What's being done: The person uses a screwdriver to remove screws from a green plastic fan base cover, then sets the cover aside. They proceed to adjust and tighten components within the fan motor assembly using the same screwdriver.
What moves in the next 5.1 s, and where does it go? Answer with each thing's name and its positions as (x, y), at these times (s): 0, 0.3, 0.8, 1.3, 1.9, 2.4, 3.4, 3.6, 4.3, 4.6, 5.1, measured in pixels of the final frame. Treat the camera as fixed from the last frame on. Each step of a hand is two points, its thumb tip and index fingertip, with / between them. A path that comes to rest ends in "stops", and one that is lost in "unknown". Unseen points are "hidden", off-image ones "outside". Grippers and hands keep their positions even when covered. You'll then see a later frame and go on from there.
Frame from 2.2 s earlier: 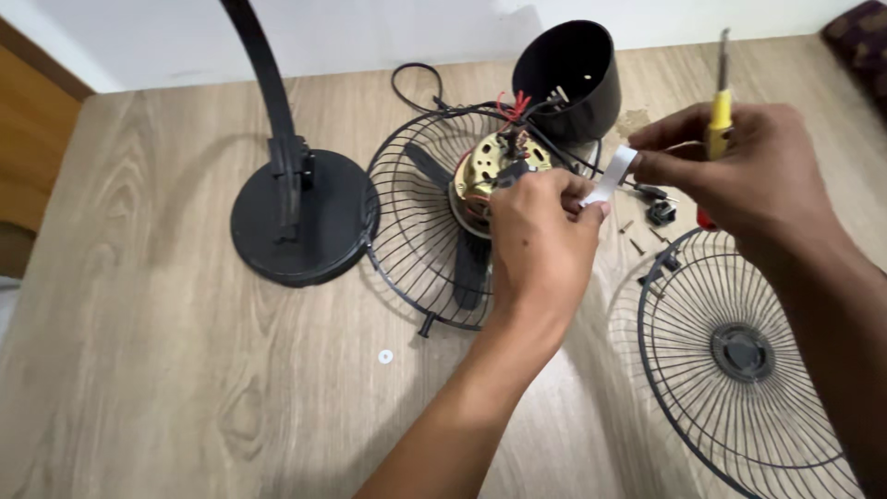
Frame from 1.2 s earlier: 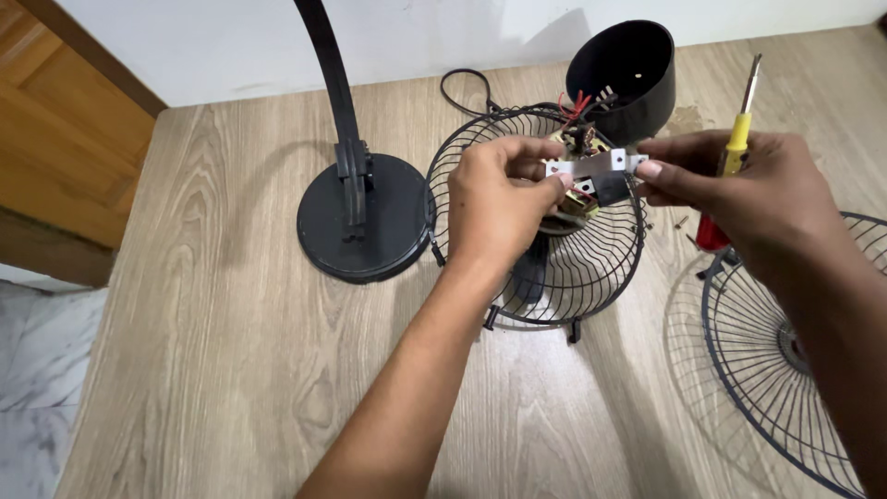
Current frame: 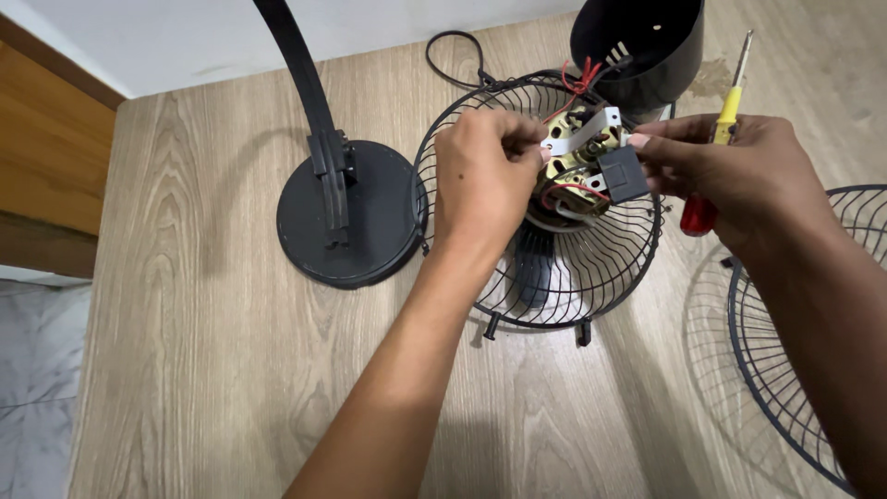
red and yellow screwdriver: (723, 132) (726, 136) (722, 138) (716, 138) (715, 139) (724, 146) (815, 151) (791, 201) (683, 331) (736, 316) (804, 294)
silver metal bracket: (586, 132) (591, 135) (593, 136) (594, 135) (594, 137) (615, 126) (615, 118) (620, 127) (633, 112) (638, 106) (628, 110)
detached black wire fan grille: (825, 340) (825, 340) (825, 340) (825, 340) (825, 340) (825, 340) (825, 340) (825, 340) (825, 340) (825, 340) outside
left hand: (538, 146)/(540, 130) (540, 149)/(541, 129) (558, 151)/(547, 125) (565, 154)/(565, 129) (571, 150)/(582, 103) (611, 137)/(623, 106) (615, 134)/(620, 101) (613, 143)/(620, 108) (626, 118)/(607, 103) (632, 127)/(613, 101) (625, 127)/(621, 92)
right hand: (644, 143)/(647, 144) (643, 145)/(648, 147) (647, 151)/(652, 157) (650, 154)/(649, 157) (653, 155)/(648, 156) (660, 155)/(647, 150) (739, 170)/(752, 179) (719, 212)/(727, 223) (633, 335)/(641, 357) (685, 300)/(680, 312) (747, 308)/(773, 297)

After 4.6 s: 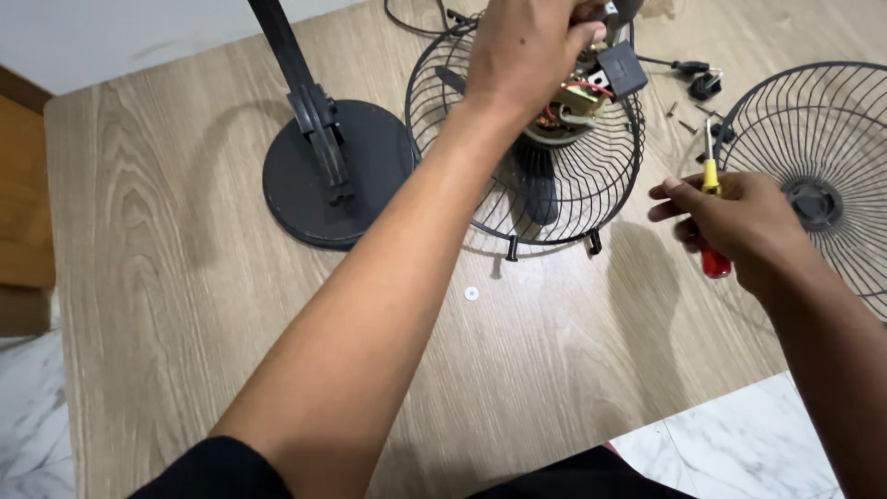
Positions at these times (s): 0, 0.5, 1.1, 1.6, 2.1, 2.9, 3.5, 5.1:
red and yellow screwdriver: (711, 190) (758, 166) (774, 140) (769, 110) (733, 50) (699, 69) outside hidden
detached black wire fan grille: (811, 205) (829, 193) (850, 167) (852, 165) (819, 178) stops
left hand: (604, 31)/(584, 9) (600, 28)/outside (598, 26)/outside (597, 38)/outside (597, 40)/(592, 9) (595, 41)/(590, 9) (597, 33)/outside (372, 235)/(374, 219)
right hand: (668, 186)/(663, 201) (714, 189)/(733, 176) (740, 169)/(750, 151) (724, 139)/(744, 132) (705, 90)/(711, 78) (675, 101)/(702, 97) (632, 29)/outside unknown

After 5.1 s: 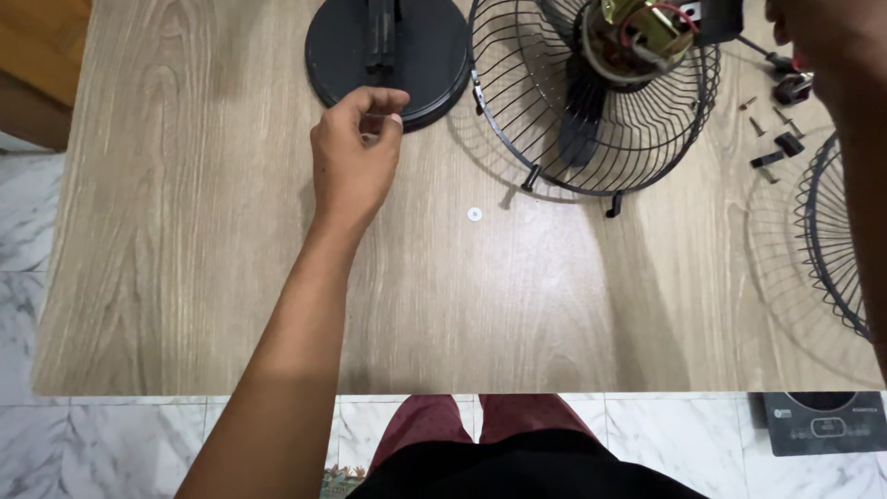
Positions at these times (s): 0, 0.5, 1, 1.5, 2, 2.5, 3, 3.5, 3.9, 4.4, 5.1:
red and yellow screwdriver: hidden hidden hidden hidden outside outside (877, 51) (756, 72) (722, 86) (808, 11) (771, 3)
small metal screw: (705, 106) (705, 106) (705, 106) (705, 106) (705, 106) (705, 106) (705, 106) (705, 106) (692, 113) outside outside
left hand: (394, 118)/(401, 103) (392, 116)/(402, 101) (409, 99)/(421, 83) (454, 60)/(465, 43) outside outside outside outside outside stops

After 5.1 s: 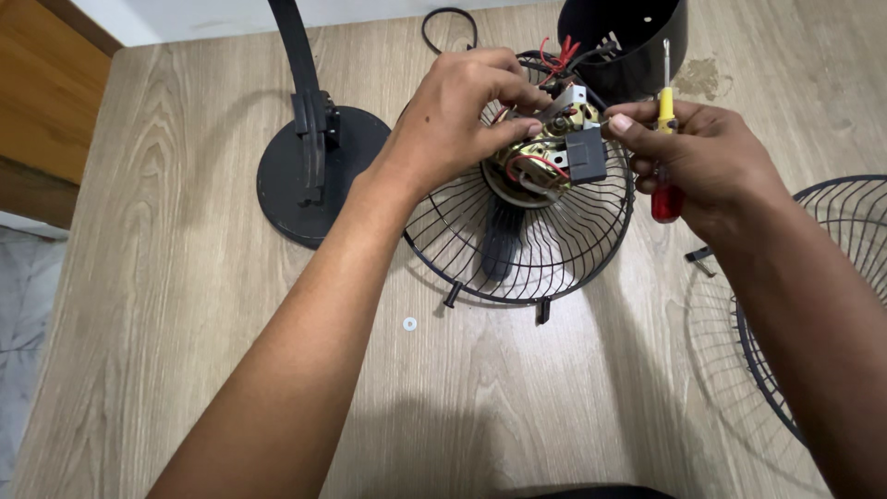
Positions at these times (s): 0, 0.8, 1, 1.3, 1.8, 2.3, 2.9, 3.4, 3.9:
red and yellow screwdriver: (667, 125) (669, 127) (668, 125) (663, 123) (653, 113) (712, 114) (717, 126) (712, 127) (695, 107)
right hand: (619, 128)/(613, 125) (618, 128)/(611, 128) (618, 127)/(612, 127) (613, 131)/(616, 126) (611, 133)/(620, 118) (695, 90)/(672, 90) (696, 131)/(709, 110) (698, 138)/(706, 120) (688, 135)/(704, 110)

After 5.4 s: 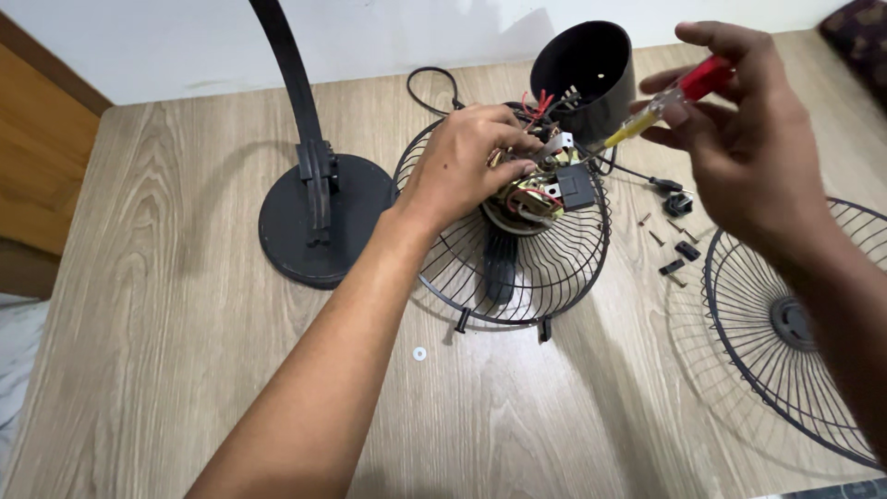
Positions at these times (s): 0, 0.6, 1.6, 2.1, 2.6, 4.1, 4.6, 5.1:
red and yellow screwdriver: (654, 112) (634, 110) (634, 112) (620, 125) (634, 113) (651, 120) (633, 115) (636, 105)
right hand: (674, 107)/(692, 45) (631, 90)/(672, 53) (632, 101)/(697, 53) (613, 93)/(649, 84) (660, 56)/(663, 73) (653, 88)/(696, 72) (639, 108)/(659, 68) (628, 109)/(679, 61)

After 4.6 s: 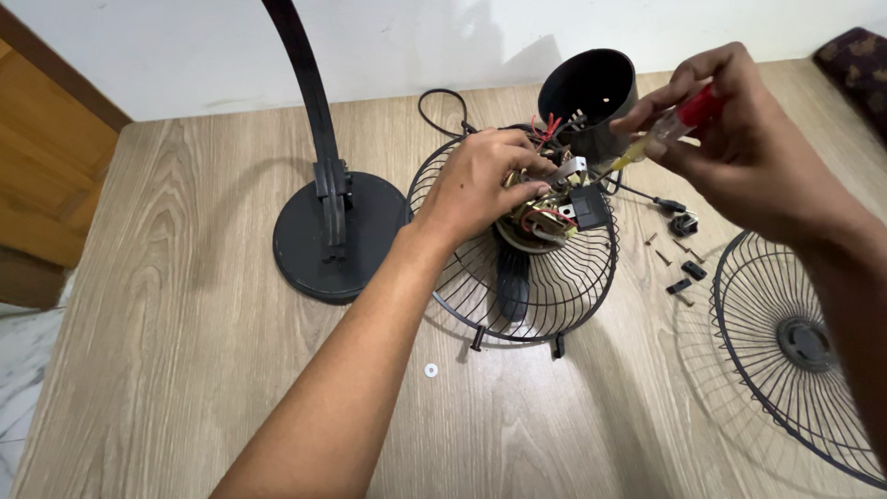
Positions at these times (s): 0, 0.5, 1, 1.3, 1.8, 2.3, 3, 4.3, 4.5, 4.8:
red and yellow screwdriver: (651, 140) (651, 129) (656, 124) (645, 118) (667, 152) (650, 149) (633, 156) (654, 127) stops
right hand: (657, 133)/(677, 96) (643, 133)/(692, 89) (645, 96)/(689, 93) (637, 61)/(674, 77) (673, 187)/(654, 153) (642, 167)/(645, 152) (643, 158)/(663, 133) (645, 145)/(685, 64) stops

